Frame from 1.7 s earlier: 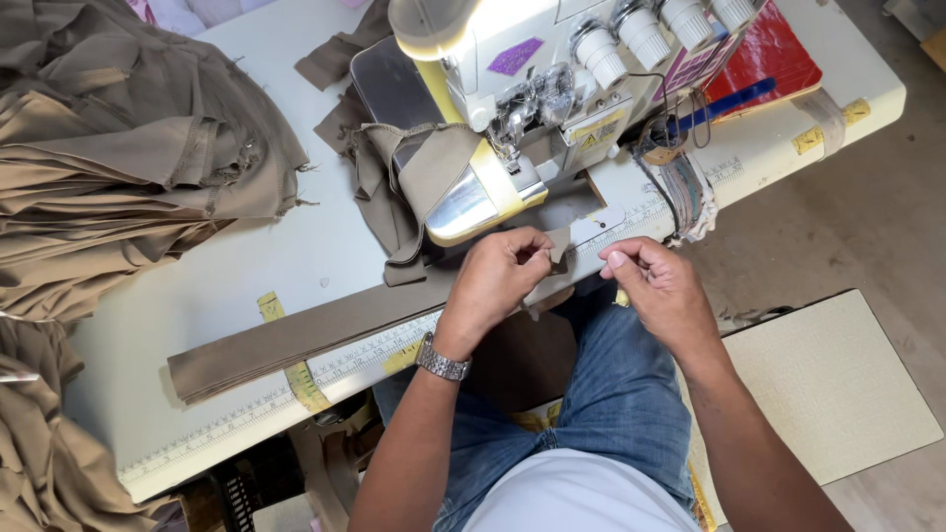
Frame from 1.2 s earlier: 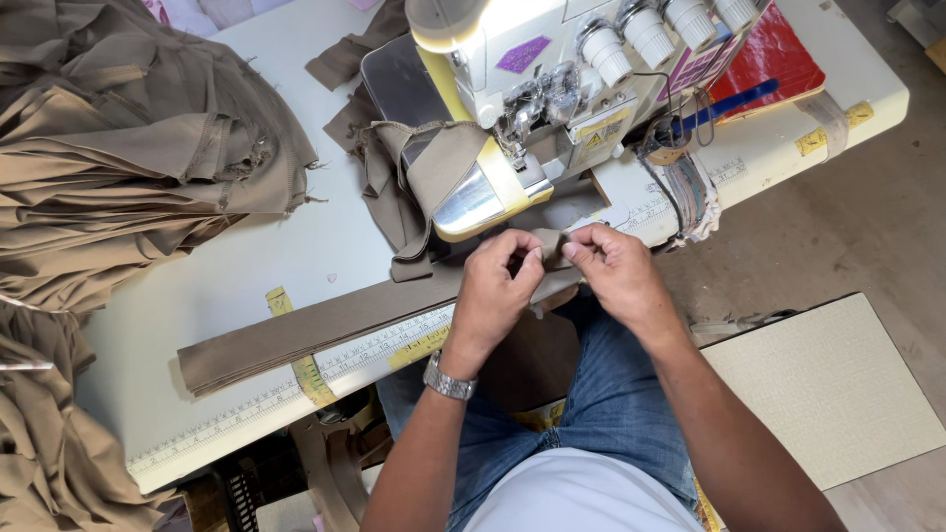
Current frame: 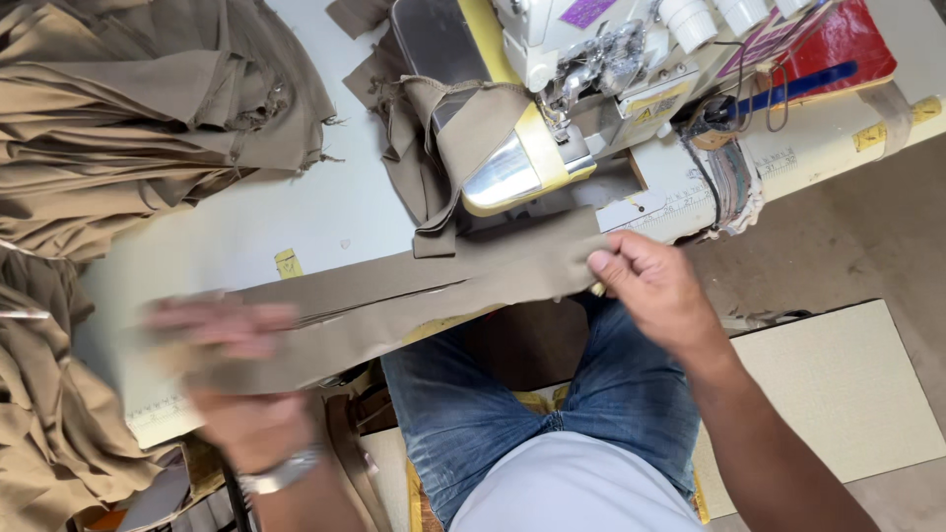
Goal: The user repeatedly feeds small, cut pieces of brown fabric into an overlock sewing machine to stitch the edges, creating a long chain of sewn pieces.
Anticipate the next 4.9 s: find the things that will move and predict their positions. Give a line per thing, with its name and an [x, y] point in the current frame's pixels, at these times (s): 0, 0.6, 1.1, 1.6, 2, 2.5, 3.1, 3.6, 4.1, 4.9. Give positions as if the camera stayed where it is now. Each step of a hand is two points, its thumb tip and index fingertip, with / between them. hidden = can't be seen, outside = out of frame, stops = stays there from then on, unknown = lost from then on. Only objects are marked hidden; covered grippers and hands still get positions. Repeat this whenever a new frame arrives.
brown fabric strip: [387, 325] [556, 326] [550, 334] [554, 300] [564, 169] [528, 138] [476, 121] stops
brown fabric strip: hidden [409, 273] [409, 273] [409, 273] [409, 273] [409, 273] [401, 281] [404, 280] [401, 278] [529, 298]
small yellow-handled tool: [597, 288] hidden hidden hidden [593, 215] [616, 250] [640, 287] [648, 286] hidden hidden
left hand: [310, 380]/[248, 337] [547, 314]/[548, 314] [543, 316]/[539, 326] [545, 285]/[540, 260] [548, 156]/[554, 161] [521, 127]/[520, 129] [590, 252]/[583, 233] [579, 242]/[577, 237] [484, 289]/[484, 237] [498, 317]/[501, 303]
right hand: [594, 266]/[583, 267] [567, 315]/[547, 315] [561, 323]/[540, 324] [576, 280]/[556, 279] [582, 170]/[587, 154] [568, 156]/[575, 150] [642, 251]/[634, 238] [649, 252]/[639, 247] [596, 232]/[577, 239] [568, 282]/[555, 285]

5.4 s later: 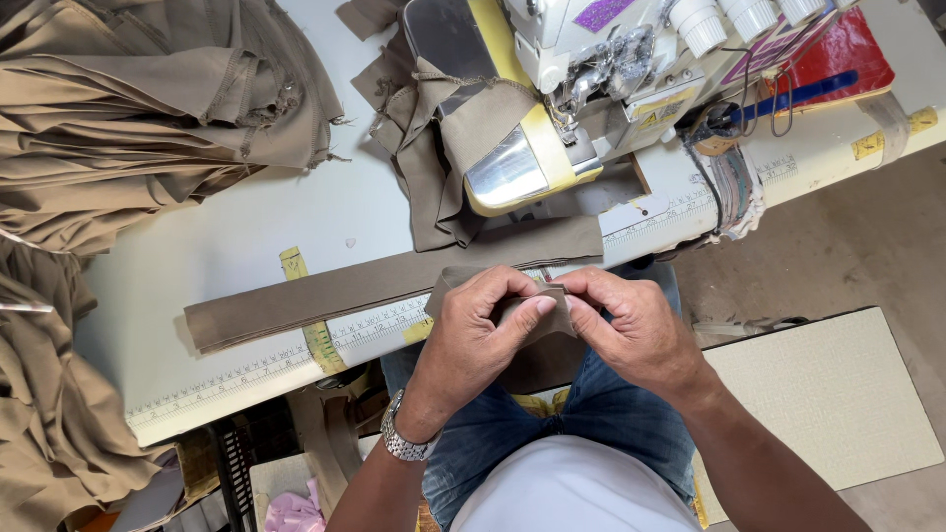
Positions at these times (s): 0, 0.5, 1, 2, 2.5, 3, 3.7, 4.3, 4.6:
brown fabric strip: [541, 313] [532, 305] [579, 184] [514, 114] [486, 124] stops
brown fabric strip: [387, 279] [387, 279] [387, 279] [387, 279] [402, 279] [408, 277] [403, 280] [429, 262] [356, 296]
small yellow-handled tool: hidden hidden [598, 225] [593, 223] [634, 286] [644, 285] [648, 261] [652, 239] hidden
left hand: [548, 305]/[541, 312] [545, 298]/[530, 303] [572, 186]/[586, 182] [503, 114]/[500, 108] [581, 264]/[573, 248] [588, 253]/[582, 251] [551, 248]/[559, 246] [211, 343]/[226, 282] [45, 389]/[6, 391]
right hand: [562, 300]/[543, 301] [560, 302]/[536, 301] [592, 186]/[588, 175] [581, 172]/[586, 168] [639, 252]/[630, 242] [648, 255]/[638, 249] [605, 242]/[604, 239] [653, 201]/[641, 204] [628, 238]/[622, 252]

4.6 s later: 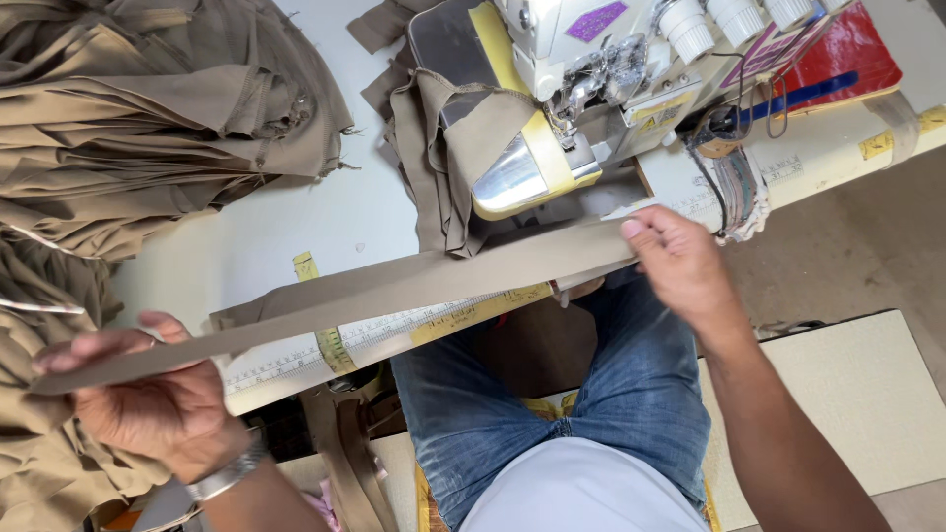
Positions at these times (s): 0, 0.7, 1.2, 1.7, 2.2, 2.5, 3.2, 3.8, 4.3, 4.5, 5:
brown fabric strip: [362, 293] [554, 319] [555, 320] [556, 273] [560, 170] [543, 155] [484, 129] stops
brown fabric strip: hidden [415, 267] [415, 267] [415, 267] [415, 267] [415, 267] [406, 279] [441, 261] [363, 326] [436, 310] [561, 323]
small yellow-handled tool: hidden hidden hidden hidden hidden hidden [640, 283] [600, 261] [649, 272] [588, 305] [591, 275]
left hand: [76, 380]/[42, 381] [552, 307]/[551, 306] [547, 310]/[545, 310] [546, 262]/[548, 246] [545, 160]/[552, 166] [534, 154]/[542, 157] [585, 256]/[579, 247] [427, 293]/[441, 239] [107, 372]/[73, 368] [397, 335]/[392, 332] [562, 311]/[557, 317]
right hand: [629, 237]/[623, 251] [565, 310]/[548, 308] [566, 312]/[547, 318] [584, 248]/[569, 246] [584, 170]/[593, 158] [577, 165]/[587, 158] [643, 247]/[639, 237] [608, 232]/[594, 240] [645, 247]/[642, 252] [580, 272]/[570, 271] [574, 310]/[556, 309]

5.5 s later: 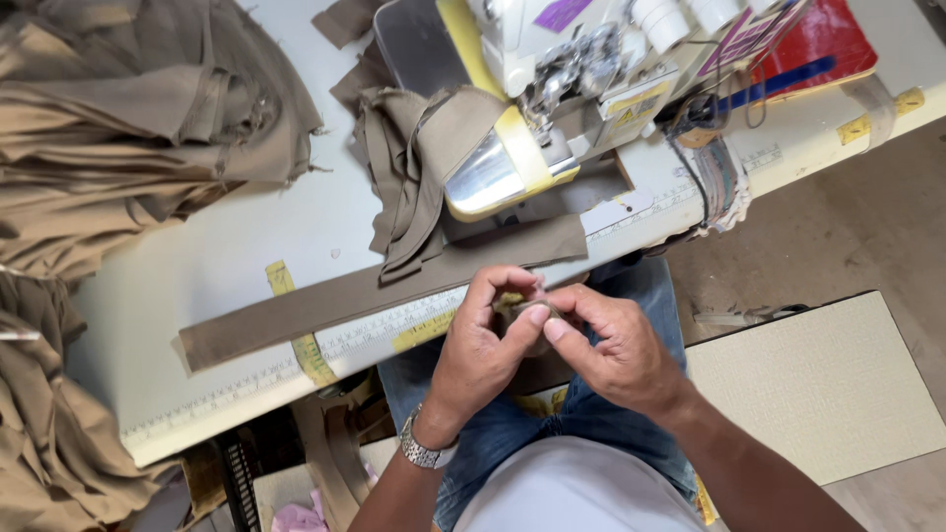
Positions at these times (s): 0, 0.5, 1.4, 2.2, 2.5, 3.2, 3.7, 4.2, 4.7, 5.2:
brown fabric strip: [529, 318] [552, 183] [454, 138] [454, 138] [454, 138] [454, 138] [454, 138] [454, 138] [454, 138] hidden
brown fabric strip: [377, 291] [377, 291] [377, 291] [385, 296] [408, 271] [527, 329] [543, 331] [538, 331] [545, 187] [500, 134]
small yellow-handled tool: [573, 249] [574, 220] [632, 291] [613, 262] [604, 248] hidden hidden hidden [578, 218] hidden
left hand: [543, 319]/[530, 293] [536, 173]/[544, 174] [557, 262]/[560, 260] [550, 271]/[551, 241] [295, 326]/[307, 266] [527, 330]/[541, 324] [545, 323]/[536, 333] [545, 326]/[529, 297] [526, 175]/[538, 177] [485, 131]/[491, 129]
right hand: [550, 330]/[529, 318] [570, 181]/[568, 165] [629, 257]/[624, 248] [560, 242]/[548, 243] [605, 210]/[590, 212] [553, 313]/[540, 308] [556, 317]/[537, 317] [553, 324]/[534, 325] [566, 174]/[569, 161] [565, 164]/[567, 164]

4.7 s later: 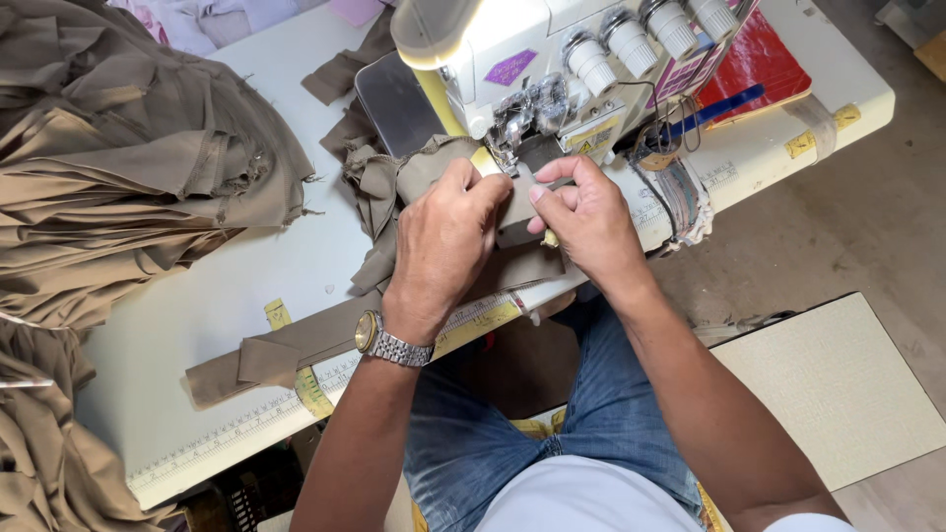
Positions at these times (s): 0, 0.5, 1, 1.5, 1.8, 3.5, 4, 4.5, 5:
brown fabric strip: [514, 211] [472, 167] [436, 170] stops
brown fabric strip: [333, 331] [333, 331] [382, 319] [389, 313] [424, 286] [505, 340] [519, 356] [513, 348] [516, 210]
left hand: [497, 201]/[509, 203] [458, 164]/[464, 163] [560, 300]/[549, 272] [548, 283]/[551, 268] [305, 357]/[309, 293] [465, 367]/[486, 362] [520, 347]/[515, 348] [521, 345]/[507, 340] [502, 211]/[512, 212]
right hand: [535, 199]/[539, 187] [535, 189]/[538, 189] [593, 266]/[586, 259] [560, 269]/[553, 268] [598, 223]/[591, 232] [544, 333]/[529, 329] [536, 341]/[518, 344] [531, 343]/[514, 353] [540, 211]/[537, 193]

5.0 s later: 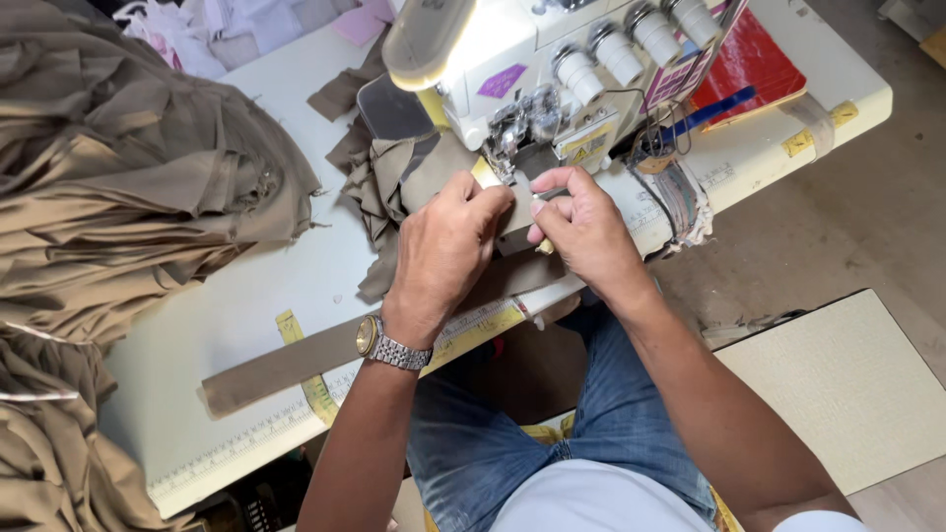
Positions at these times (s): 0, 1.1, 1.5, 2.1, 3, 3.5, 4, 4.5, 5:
brown fabric strip: [513, 214] [435, 177] stops
brown fabric strip: [328, 350] [368, 337] [381, 327] [376, 327] [456, 302] [378, 332] [521, 346] [515, 345] [517, 338]
small yellow-handled tool: [544, 247] [592, 314] [602, 284] [565, 289] hidden hidden hidden hidden hidden
left hand: [499, 216]/[510, 217] [534, 295]/[534, 286] [528, 283]/[537, 277] [518, 282]/[521, 278] [477, 332]/[440, 301] [170, 423]/[157, 397] [508, 342]/[516, 336] [517, 337]/[514, 342] [501, 329]/[498, 326]
right hand: [537, 215]/[534, 197] [587, 283]/[578, 280] [608, 267]/[599, 264] [556, 265]/[556, 278] [476, 298]/[472, 314] [617, 249]/[610, 251] [527, 325]/[518, 326] [527, 336]/[515, 337] [547, 357]/[527, 335]

